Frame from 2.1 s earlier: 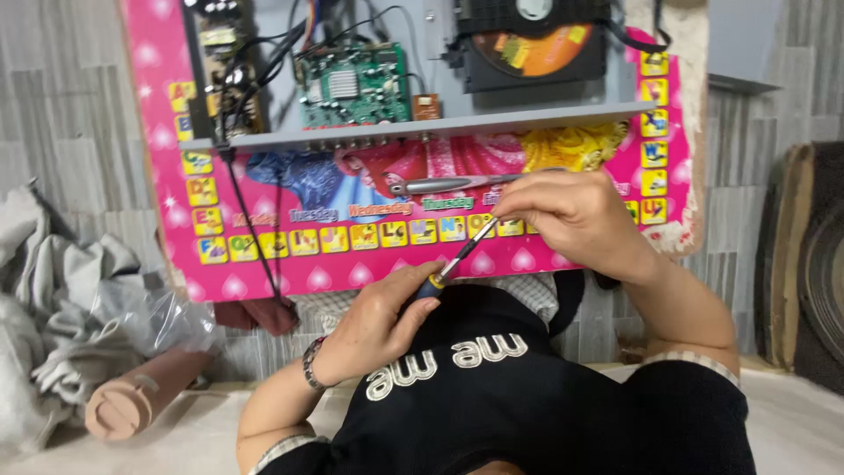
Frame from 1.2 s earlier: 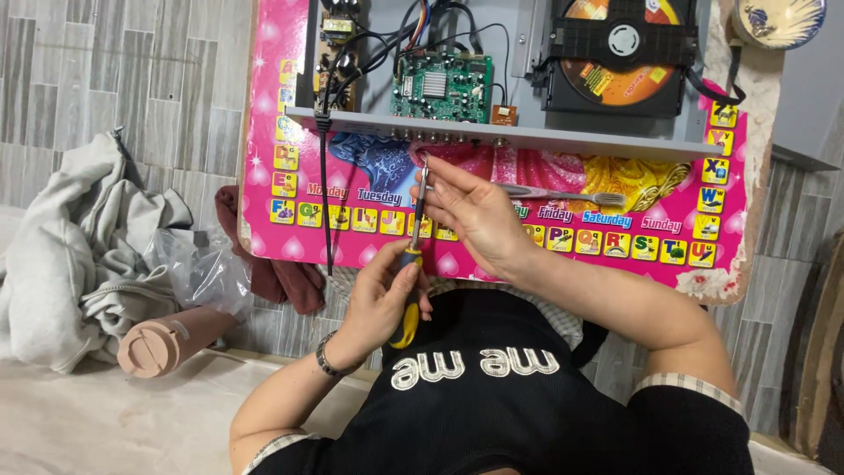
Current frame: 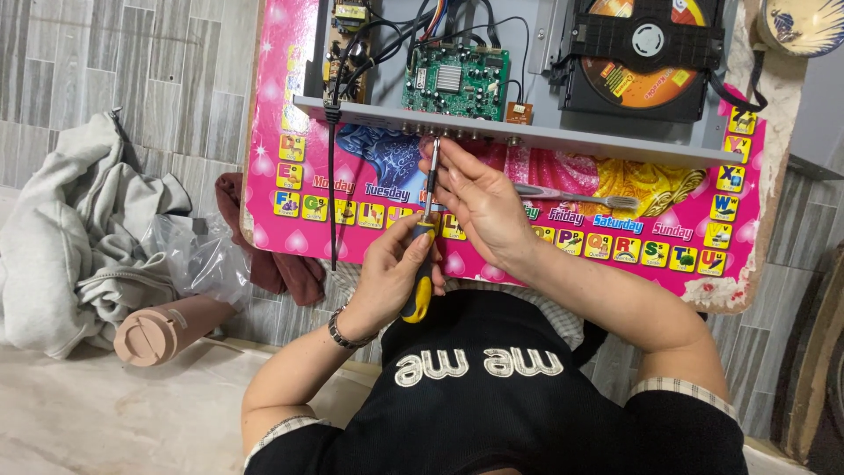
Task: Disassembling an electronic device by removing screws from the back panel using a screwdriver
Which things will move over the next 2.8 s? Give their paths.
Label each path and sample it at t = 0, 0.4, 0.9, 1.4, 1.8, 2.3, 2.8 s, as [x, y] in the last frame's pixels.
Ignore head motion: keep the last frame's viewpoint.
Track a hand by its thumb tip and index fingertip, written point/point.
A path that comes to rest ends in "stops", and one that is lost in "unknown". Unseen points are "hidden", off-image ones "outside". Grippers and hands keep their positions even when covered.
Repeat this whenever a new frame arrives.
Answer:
left hand: [423, 235]/[432, 215] [423, 231]/[426, 217] [394, 245]/[421, 239] [416, 269]/[423, 254] [401, 262]/[433, 274] [414, 272]/[435, 273] [419, 286]/[421, 263]
right hand: [450, 172]/[442, 136] [435, 201]/[436, 160] [431, 195]/[430, 157] [417, 216]/[417, 178] [420, 215]/[418, 177] [423, 218]/[421, 177] [427, 227]/[424, 180]

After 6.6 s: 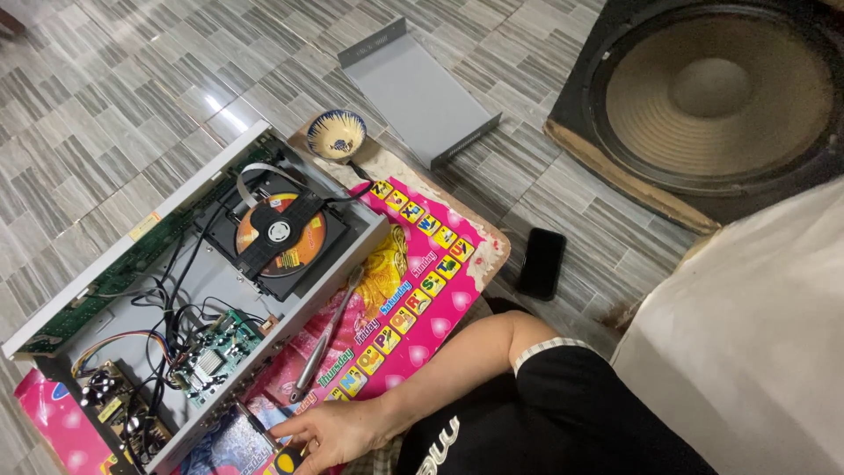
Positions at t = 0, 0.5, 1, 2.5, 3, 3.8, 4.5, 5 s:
blue and yellow screwdriver: [283, 460] [280, 450] [299, 474] outside outside outside outside outside
right hand: [304, 474]/[266, 445] [313, 468]/[262, 445] outside/[263, 459] outside outside [209, 395]/[185, 403] [206, 369]/[216, 355] [207, 371]/[209, 359]

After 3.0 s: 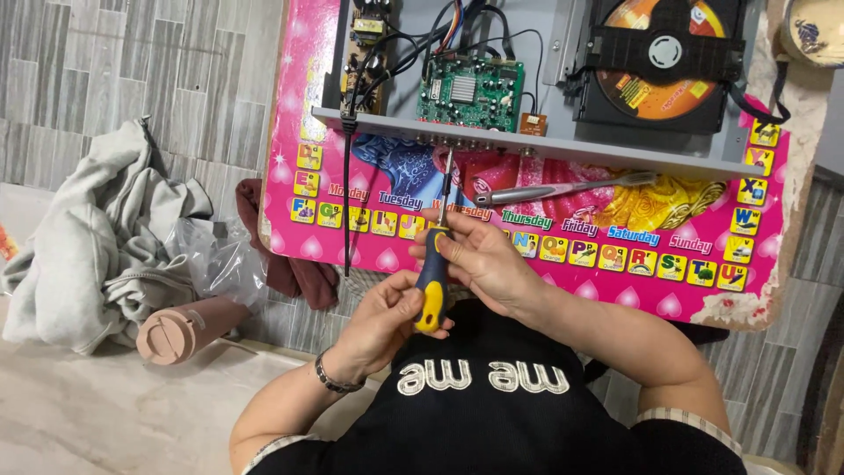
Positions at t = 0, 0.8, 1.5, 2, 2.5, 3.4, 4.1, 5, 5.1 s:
blue and yellow screwdriver: [437, 241] [431, 236] [423, 240] [420, 235] [414, 232] [424, 235] stops
left hand: [415, 289]/[433, 286] [409, 281]/[433, 267] [414, 283]/[413, 263] [404, 265]/[421, 266] [400, 263]/[408, 253] [432, 264]/[418, 236] [422, 266]/[420, 231] [414, 252]/[428, 237] [422, 258]/[422, 232]
right hand: [436, 235]/[425, 209] [492, 110]/[470, 91] [465, 64]/[484, 60] [463, 66]/[475, 56] [468, 65]/[475, 59] [474, 65]/[480, 60] [475, 65]/[481, 65] [471, 64]/[477, 58] [473, 64]/[477, 58]

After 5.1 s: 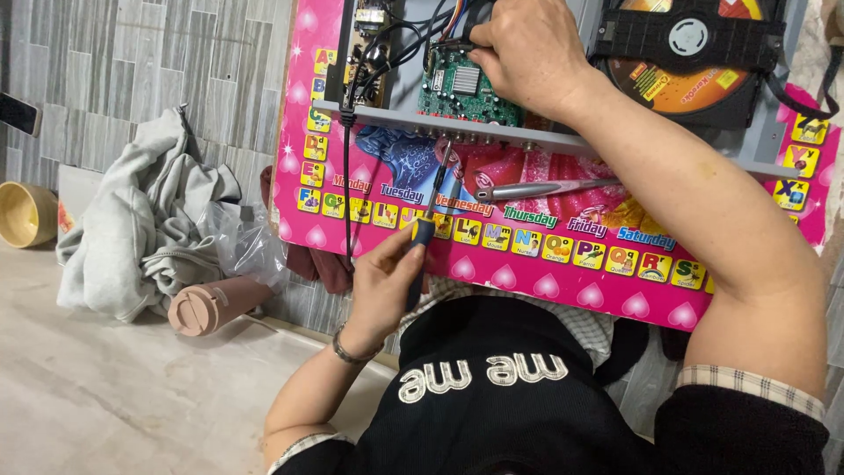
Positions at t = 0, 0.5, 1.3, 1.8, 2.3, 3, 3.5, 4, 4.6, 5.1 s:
blue and yellow screwdriver: [423, 231] [421, 229] [418, 231] [418, 229] [422, 230] [415, 243] [393, 235] [465, 165] [458, 178] [447, 175]
left hand: [418, 254]/[422, 227] [412, 251]/[419, 226] [410, 253]/[413, 221] [416, 251]/[415, 226] [410, 250]/[419, 227] [405, 288]/[401, 228] [355, 272]/[393, 215] [421, 204]/[469, 154] [425, 200]/[462, 165] [447, 189]/[476, 170]
right hand: [479, 52]/[484, 45] [480, 48]/[484, 41] [479, 54]/[484, 45] [481, 52]/[484, 42] [478, 53]/[478, 42] [480, 51]/[480, 40] [481, 51]/[482, 30] outside outside outside

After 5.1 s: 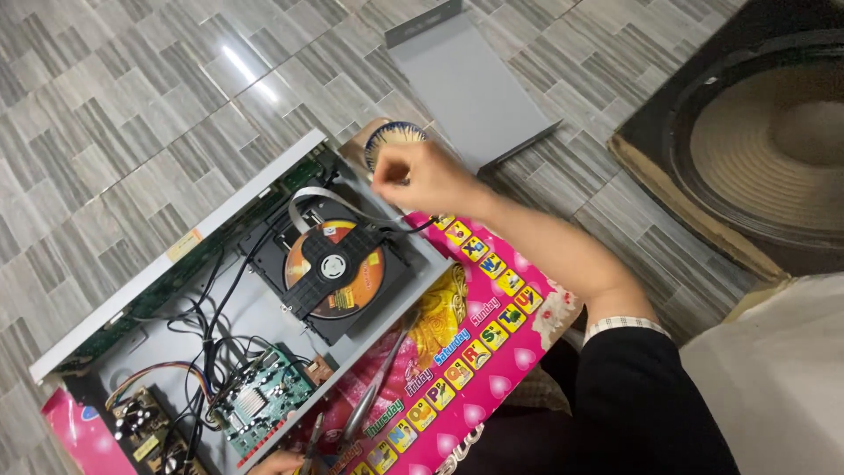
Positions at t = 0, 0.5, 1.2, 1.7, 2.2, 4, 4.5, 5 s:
blue and yellow screwdriver: [309, 457] [333, 462] outside [328, 468] [323, 464] outside outside [346, 451]
left hand: [316, 467]/[326, 426] outside/[334, 450] outside/[333, 465] outside/[331, 458] outside/[328, 453] outside/[322, 467] outside/[268, 458] outside/[349, 449]
right hand: [382, 192]/[378, 187] [405, 264]/[394, 257] [507, 165]/[513, 170] [585, 280]/[592, 269] [620, 411]/[616, 390] unknown

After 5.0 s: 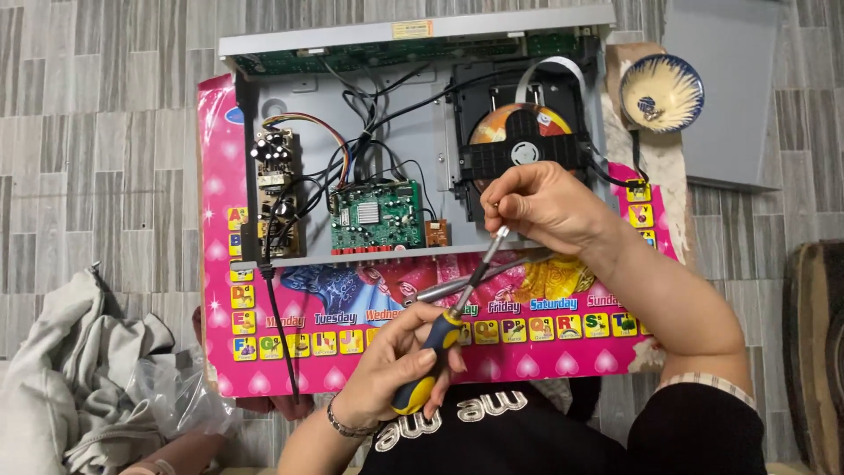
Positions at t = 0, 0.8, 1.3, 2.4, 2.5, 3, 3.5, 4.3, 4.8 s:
blue and yellow screwdriver: [450, 321] [451, 318] [434, 339] [389, 377] [388, 376] [389, 363] [390, 358] [392, 356] [395, 353]
left hand: [432, 353]/[449, 320] [446, 359]/[447, 314] [437, 379]/[427, 336] [392, 409]/[386, 372] [390, 405]/[386, 368] [394, 391]/[391, 361] [389, 381]/[390, 352] [390, 375]/[390, 347] [397, 385]/[389, 347]
right hand: [506, 205]/[499, 199] [506, 241]/[504, 232] [472, 259]/[460, 250] [408, 314]/[395, 286] [405, 320]/[394, 288] [405, 315]/[390, 281] [404, 303]/[393, 272] [405, 304]/[395, 269] [398, 363]/[396, 301]

